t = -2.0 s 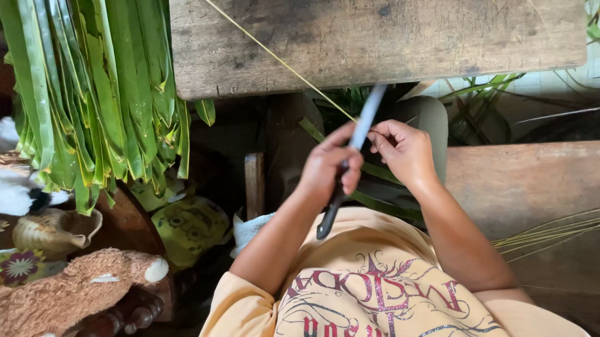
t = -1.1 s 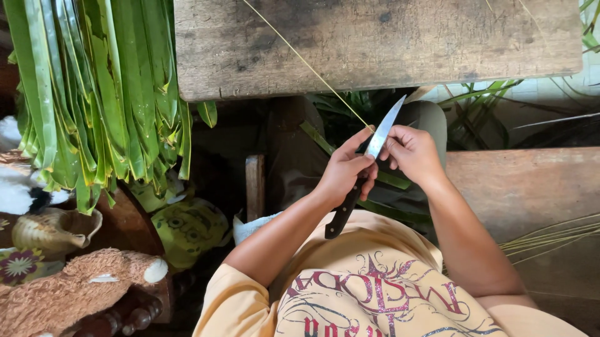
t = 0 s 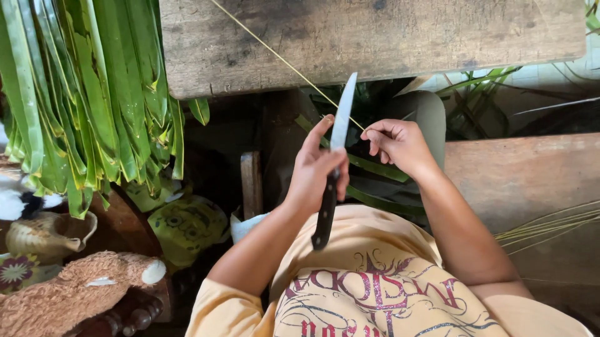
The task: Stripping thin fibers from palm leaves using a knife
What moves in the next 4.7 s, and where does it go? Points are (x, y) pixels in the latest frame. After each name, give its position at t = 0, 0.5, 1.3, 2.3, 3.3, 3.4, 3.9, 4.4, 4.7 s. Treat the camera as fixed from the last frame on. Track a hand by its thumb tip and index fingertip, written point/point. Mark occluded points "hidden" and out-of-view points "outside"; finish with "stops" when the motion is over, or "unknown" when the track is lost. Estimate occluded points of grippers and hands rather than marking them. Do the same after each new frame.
black-handled kitchen knife: (336, 159) (400, 244) (449, 253) (351, 161) (336, 148) (347, 156) (338, 153) (341, 151) (322, 141)
thin yellow palm leaf midrib: (286, 63) (295, 74) (296, 73) (292, 60) (291, 66) stops
left hand: (342, 152)/(332, 118) (360, 321)/(381, 162) outside/(443, 186) (354, 151)/(356, 126) (340, 136)/(336, 111) (351, 146)/(350, 119) (342, 137)/(343, 115) (346, 139)/(345, 115) (327, 130)/(325, 105)

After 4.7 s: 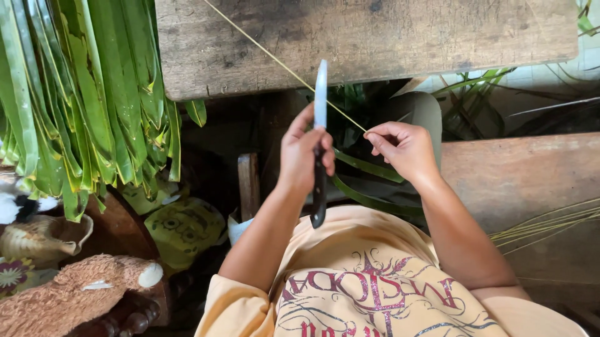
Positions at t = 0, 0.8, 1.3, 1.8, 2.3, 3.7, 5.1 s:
black-handled kitchen knife: (320, 141) (338, 151) (353, 161) (345, 154) (319, 132) (369, 160) (335, 139)
thin yellow palm leaf midrib: (285, 66) (293, 70) (300, 69) (298, 69) (307, 85) (403, 97) (353, 114)
left hand: (325, 130)/(323, 105) (343, 138)/(341, 113) (358, 150)/(354, 119) (350, 141)/(350, 114) (319, 118)/(316, 95) (371, 162)/(377, 125) (337, 135)/(336, 101)
right hand: (373, 136)/(367, 134) (374, 133)/(368, 131) (376, 131)/(371, 127) (377, 131)/(371, 130) (377, 139)/(374, 137) (410, 94)/(413, 92) (351, 116)/(344, 112)

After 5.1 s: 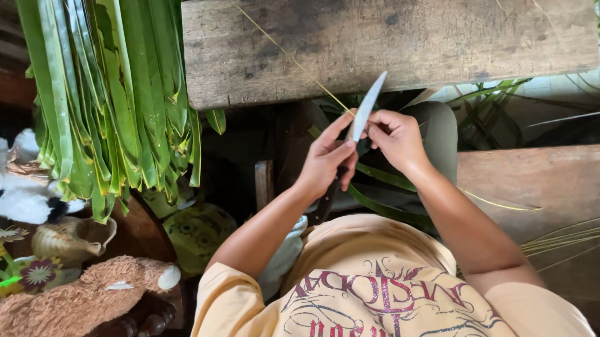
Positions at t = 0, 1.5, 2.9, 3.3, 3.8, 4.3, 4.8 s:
black-handled kitchen knife: (351, 148) (357, 151) (356, 143) (361, 152) (378, 140) (371, 137) (380, 132)
thin yellow palm leaf midrib: (367, 124) (375, 129) (378, 130) (386, 128) (395, 106) (385, 109) (396, 102)
left hand: (353, 144)/(352, 111) (359, 145)/(356, 115) (356, 138)/(352, 108) (365, 148)/(345, 114) (356, 195)/(347, 139) (457, 156)/(443, 74) (369, 156)/(367, 129)
right hand: (366, 126)/(359, 122) (372, 127)/(369, 121) (380, 133)/(375, 128) (384, 122)/(375, 122) (390, 101)/(391, 114) (381, 106)/(382, 118) (394, 97)/(394, 109)

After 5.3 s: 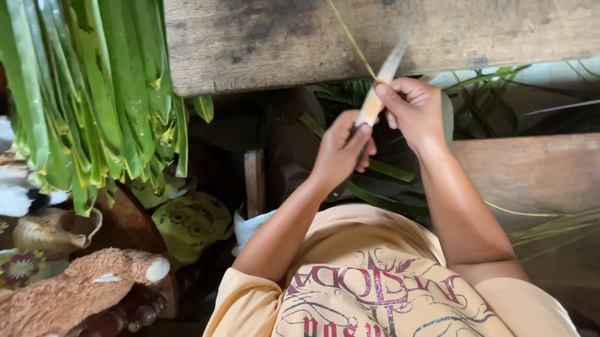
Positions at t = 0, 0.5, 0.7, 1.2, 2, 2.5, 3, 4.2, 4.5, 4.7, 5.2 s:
black-handled kitchen knife: (367, 114) (356, 123) (357, 124) (337, 116) (354, 136) (325, 119) (345, 129) (354, 132) (344, 125) (352, 129) (340, 123)
thin yellow palm leaf midrib: (386, 89) (374, 108) (373, 109) (371, 118) (375, 119) (379, 125) (384, 117) (394, 129) (393, 131) (396, 132) (400, 140)
left hand: (365, 127)/(372, 118) (355, 126)/(356, 92) (356, 125)/(354, 93) (338, 118)/(331, 87) (355, 137)/(357, 102) (326, 119)/(318, 87) (347, 131)/(337, 94) (355, 133)/(351, 99) (346, 127)/(341, 93) (353, 130)/(350, 96) (341, 123)/(334, 91)
right hand: (380, 88)/(378, 95) (370, 111)/(365, 109) (370, 113)/(366, 112) (368, 117)/(361, 114) (373, 115)/(369, 113) (367, 121)/(365, 112) (363, 105)/(359, 109) (369, 113)/(365, 108) stops

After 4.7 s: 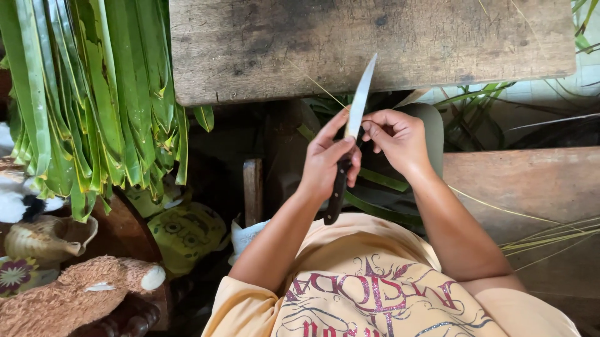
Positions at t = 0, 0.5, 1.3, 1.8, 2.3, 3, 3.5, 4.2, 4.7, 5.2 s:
black-handled kitchen knife: (351, 139) (339, 132) (338, 133) (329, 126) (355, 149) (346, 142) (348, 143) (326, 125) (349, 143) (347, 143)
thin yellow palm leaf midrib: (392, 142) (396, 149) (417, 167) (421, 169) (420, 167) (420, 171) (420, 170) (428, 175) (426, 170) (423, 167)
left hand: (352, 139)/(349, 107) (340, 132)/(335, 102) (340, 134)/(336, 103) (330, 128)/(320, 97) (357, 148)/(354, 109) (349, 141)/(347, 105) (350, 142)/(348, 107) (327, 123)/(321, 88) (351, 141)/(349, 103) (350, 142)/(347, 104)

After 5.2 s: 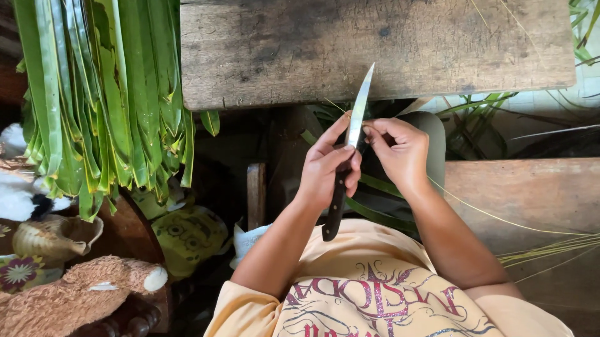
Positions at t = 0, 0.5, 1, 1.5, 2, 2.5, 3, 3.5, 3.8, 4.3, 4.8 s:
black-handled kitchen knife: (350, 150) (315, 132) (333, 141) (350, 158) (351, 157) (324, 142) (351, 156) (321, 140) (350, 156) (348, 152) (343, 150)
thin yellow palm leaf midrib: (424, 174) (421, 175) (410, 169) (411, 165) (412, 166) (410, 166) (400, 156) (401, 158) (402, 158) (401, 157) (397, 154)
left hand: (352, 148)/(350, 112) (317, 130)/(305, 95) (337, 143)/(328, 106) (351, 157)/(350, 120) (351, 157)/(349, 120) (327, 140)/(313, 102) (353, 154)/(352, 120) (321, 135)/(313, 106) (354, 154)/(347, 117) (351, 153)/(346, 116) (344, 150)/(339, 116)

